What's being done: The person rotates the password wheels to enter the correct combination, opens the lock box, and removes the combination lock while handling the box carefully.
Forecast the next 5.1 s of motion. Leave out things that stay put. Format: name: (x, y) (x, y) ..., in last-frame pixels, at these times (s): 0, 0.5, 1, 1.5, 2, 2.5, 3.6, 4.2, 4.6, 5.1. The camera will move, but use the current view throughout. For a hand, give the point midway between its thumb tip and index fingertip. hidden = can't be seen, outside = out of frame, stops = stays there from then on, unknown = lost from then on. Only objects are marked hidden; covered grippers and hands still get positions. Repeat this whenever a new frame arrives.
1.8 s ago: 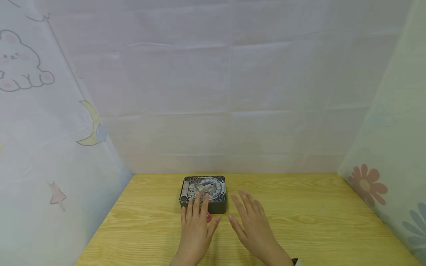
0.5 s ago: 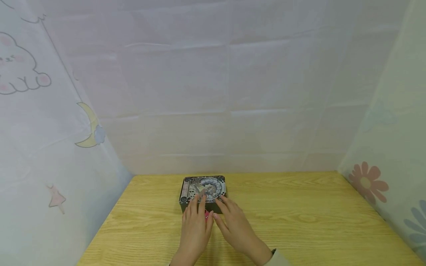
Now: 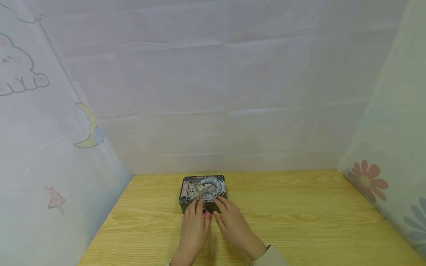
left hand: (210, 209) (207, 210) (205, 210) (204, 212) (204, 215) stops
right hand: (217, 208) (217, 208) (216, 208) (215, 209) (215, 212) (214, 214) (213, 216) stops

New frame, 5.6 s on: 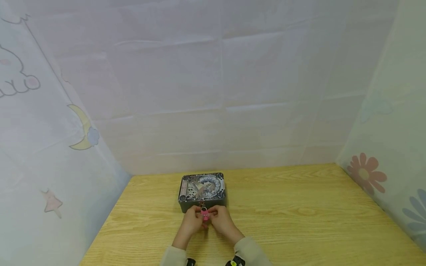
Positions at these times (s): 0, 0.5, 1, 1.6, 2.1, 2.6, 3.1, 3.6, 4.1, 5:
right hand: (212, 215) (210, 215) (208, 215) (206, 216) stops

